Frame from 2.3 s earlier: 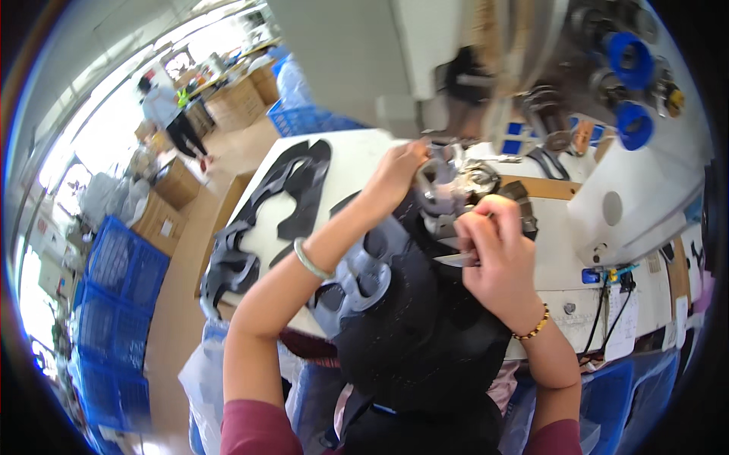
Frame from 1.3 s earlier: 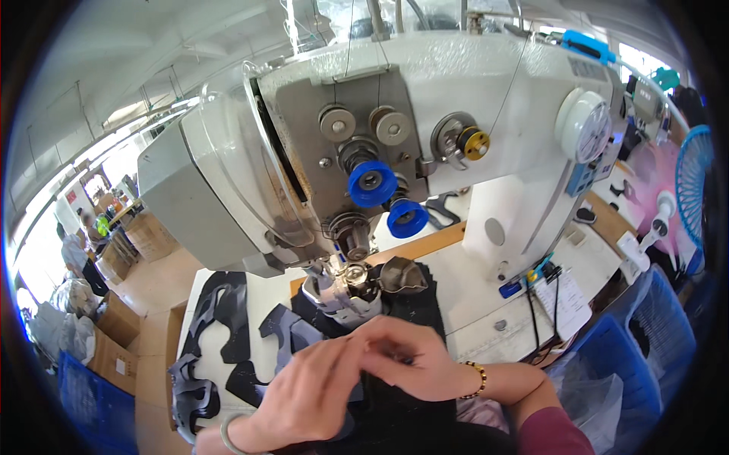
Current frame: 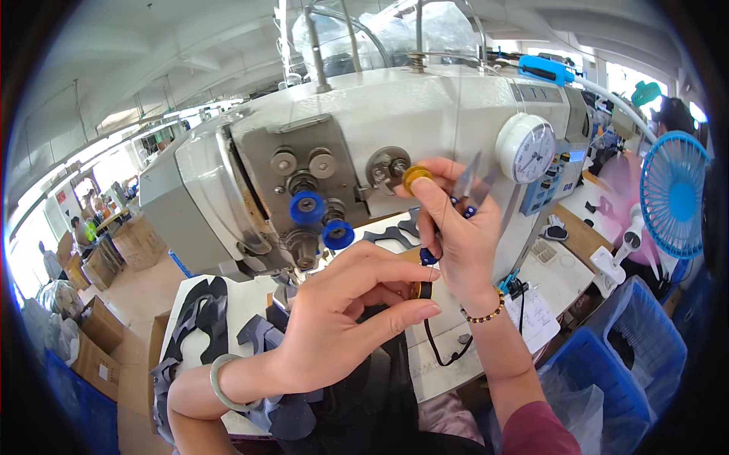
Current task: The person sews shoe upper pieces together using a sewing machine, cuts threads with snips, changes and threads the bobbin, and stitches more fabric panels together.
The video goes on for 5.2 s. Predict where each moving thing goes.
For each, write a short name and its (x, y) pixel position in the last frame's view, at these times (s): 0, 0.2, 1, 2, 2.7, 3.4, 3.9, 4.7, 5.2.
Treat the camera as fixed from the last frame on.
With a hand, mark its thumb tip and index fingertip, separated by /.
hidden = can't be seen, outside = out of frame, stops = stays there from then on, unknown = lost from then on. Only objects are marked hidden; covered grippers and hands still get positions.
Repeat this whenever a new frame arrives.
blue-handled thread snips: (465, 200) (456, 198) (477, 188) hidden (417, 228) (432, 224) (446, 166) (441, 195) (437, 213)
gold bobbin with black thread: (421, 290) (423, 288) (423, 265) (369, 228) (369, 232) (369, 231) (359, 233) (358, 234) (375, 228)
empty gold bobbin: (417, 179) (404, 176) (443, 154) (399, 174) stops
left hand: (422, 313)/(426, 274) (422, 311)/(429, 271) (429, 284)/(429, 248) (348, 231)/(372, 221) (348, 236)/(353, 220) (349, 235)/(354, 220) (345, 232)/(355, 224) (338, 233)/(354, 223) (352, 230)/(365, 220)
right hand: (418, 185)/(415, 169) (409, 186)/(409, 160) (434, 162)/(455, 134) (415, 201)/(420, 203) (420, 220)/(428, 214) (436, 210)/(429, 209) (413, 187)/(418, 177) (393, 214)/(396, 203) (438, 210)/(435, 201)

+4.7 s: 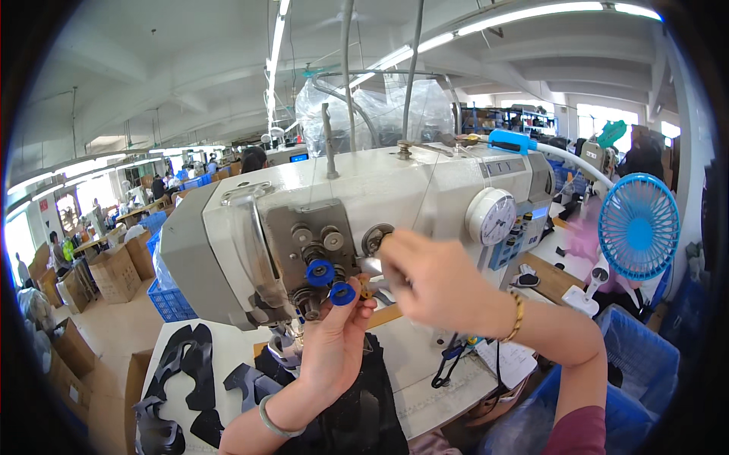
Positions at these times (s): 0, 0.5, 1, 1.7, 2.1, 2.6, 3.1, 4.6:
blue-handled thread snips: (429, 258) (426, 272) (427, 238) (452, 129) (453, 93) (438, 244) (463, 293) (471, 381)
gold bobbin with black thread: (364, 289) (377, 284) (365, 284) (386, 292) (398, 296) (396, 294) (394, 327) (448, 381)
left hand: (349, 288)/(359, 280) (359, 285)/(368, 278) (354, 287)/(359, 276) (519, 423)/(532, 399) (410, 304)/(365, 253) (406, 305)/(366, 247) (396, 339)/(379, 287) (424, 375)/(421, 373)
right hand: (394, 273)/(396, 265) (426, 269)/(425, 262) (412, 249)/(411, 242) (443, 134)/(431, 135) (437, 100)/(449, 91) (407, 242)/(419, 268) (423, 297)/(423, 283) (455, 381)/(448, 378)

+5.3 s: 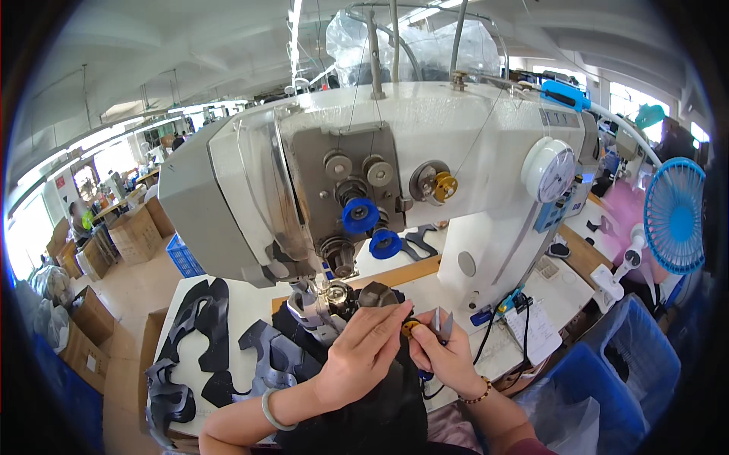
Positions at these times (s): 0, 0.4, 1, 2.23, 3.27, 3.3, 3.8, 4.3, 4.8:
blue-handled thread snips: (439, 336) (435, 334) (435, 329) (411, 344) (374, 302) (374, 301) (351, 306) (368, 301) (368, 289)
gold bobbin with black thread: (411, 328) (407, 326) (398, 314) (355, 315) (349, 307) (349, 305) (341, 301) (333, 297) (334, 298)
left hand: (395, 325)/(408, 304) (391, 335)/(405, 305) (397, 325)/(397, 297) (347, 314)/(362, 300) (343, 325)/(348, 316) (342, 322)/(346, 312) (336, 323)/(342, 321) (333, 317)/(346, 322) (326, 311)/(345, 321)
right hand: (417, 328)/(410, 327) (412, 326)/(409, 326) (413, 321)/(405, 336) (384, 349)/(395, 351) (367, 307)/(354, 292) (366, 304)/(353, 288) (347, 307)/(339, 292) (355, 311)/(341, 297) (347, 299)/(341, 288)

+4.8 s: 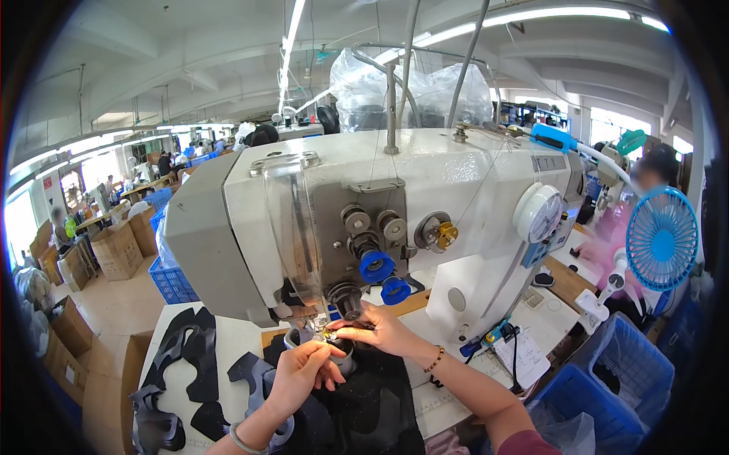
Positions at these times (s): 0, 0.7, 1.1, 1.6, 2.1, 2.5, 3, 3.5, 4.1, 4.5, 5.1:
blue-handled thread snips: (362, 325) (354, 357) (392, 320) (369, 308) (385, 310) (367, 327) (394, 305) (366, 309) (362, 297) (359, 303) (405, 339)
metal bobbin cover: (372, 333) (372, 333) (372, 333) (372, 333) (360, 322) (338, 327) stops
left hand: (323, 347)/(341, 356) (327, 359)/(342, 362) (277, 316)/(288, 320) (296, 306)/(304, 306) (296, 318)/(304, 308) (294, 317)/(304, 310) (292, 320)/(297, 312) (292, 310)/(300, 301) (291, 284)/(292, 278) (289, 271)/(289, 267) (209, 453)/(211, 454)
right hand: (343, 335)/(335, 325) (346, 357)/(335, 343) (373, 299)/(368, 306) (335, 270)/(344, 285) (363, 299)/(373, 312) (346, 345)/(344, 316) (387, 321)/(380, 302) (356, 320)/(361, 312) (362, 312)/(361, 303) (362, 316)/(360, 304) unknown

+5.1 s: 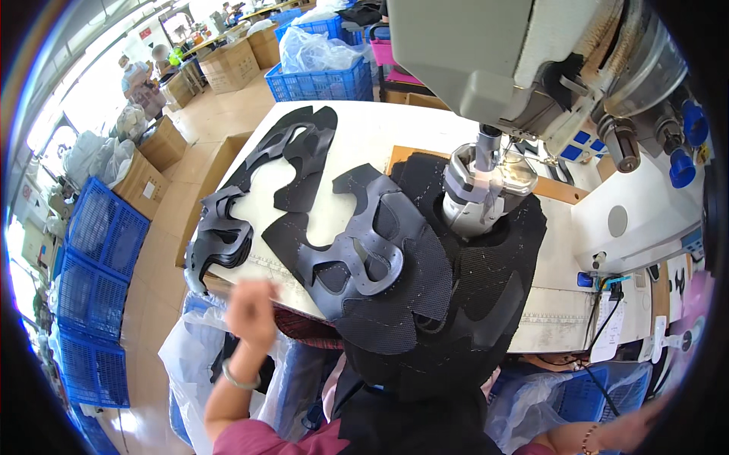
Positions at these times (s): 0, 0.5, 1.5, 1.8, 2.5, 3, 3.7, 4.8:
blue-handled thread snips: (557, 228) (563, 274) (565, 287) stops
black and gray shoe upper: (370, 259) (370, 259) (346, 228) (452, 294) (472, 291) (452, 289) (453, 289) (494, 268)
left hand: (273, 280)/(276, 281) (314, 329)/(309, 328) (301, 178)/(295, 154) (324, 241)/(323, 153) (419, 317)/(443, 309) (416, 320)/(438, 312) (420, 320)/(440, 309) (478, 267)/(484, 255)

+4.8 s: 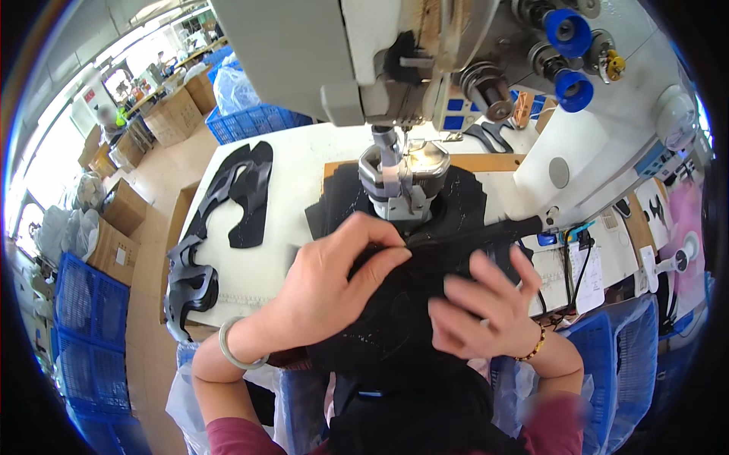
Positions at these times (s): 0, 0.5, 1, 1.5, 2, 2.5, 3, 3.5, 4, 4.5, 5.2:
black and gray shoe upper: (416, 253) (415, 218) (421, 200) (417, 204) (414, 207) (419, 209) (421, 205) (423, 208) (419, 209) stops
left hand: (395, 256)/(395, 243) (382, 187)/(376, 187) (391, 179)/(366, 171) (391, 183)/(369, 183) (390, 179)/(367, 178) (390, 182)/(368, 182) (394, 186)/(369, 183) (390, 184)/(368, 181) stops
right hand: (440, 325)/(434, 314) (463, 227)/(435, 195) (443, 193)/(443, 163) (443, 210)/(428, 169) (446, 207)/(422, 168) (436, 206)/(428, 169) (457, 192)/(437, 167) (455, 199)/(437, 170) (442, 205)/(443, 172) stops

